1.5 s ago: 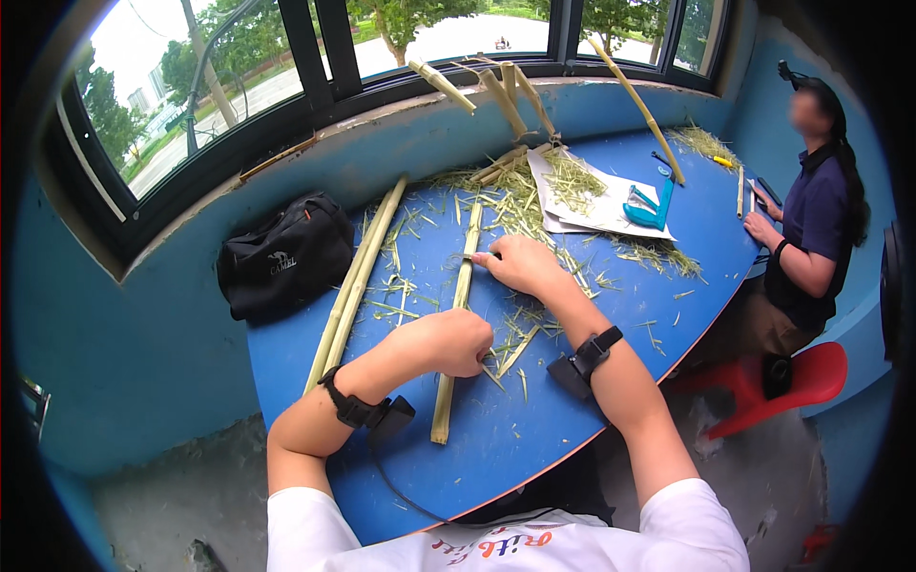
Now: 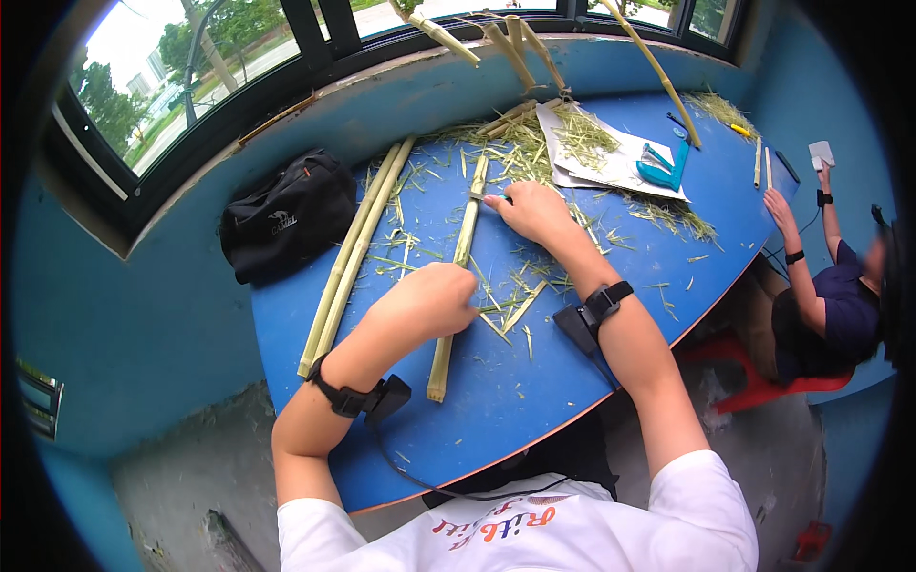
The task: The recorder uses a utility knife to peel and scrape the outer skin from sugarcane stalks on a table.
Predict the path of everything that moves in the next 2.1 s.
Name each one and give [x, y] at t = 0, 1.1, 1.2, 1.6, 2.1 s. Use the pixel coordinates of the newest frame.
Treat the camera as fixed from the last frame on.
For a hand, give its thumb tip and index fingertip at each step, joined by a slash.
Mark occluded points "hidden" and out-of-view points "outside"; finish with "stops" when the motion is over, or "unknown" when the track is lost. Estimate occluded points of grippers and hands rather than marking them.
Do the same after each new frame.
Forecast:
short pale green sugarcane stalk: [459, 269] [443, 298] [442, 299] [444, 296] [444, 291]
left hand: [470, 316]/[457, 312] [453, 290]/[423, 303] [452, 289]/[423, 304] [459, 294]/[429, 305] [451, 285]/[436, 292]

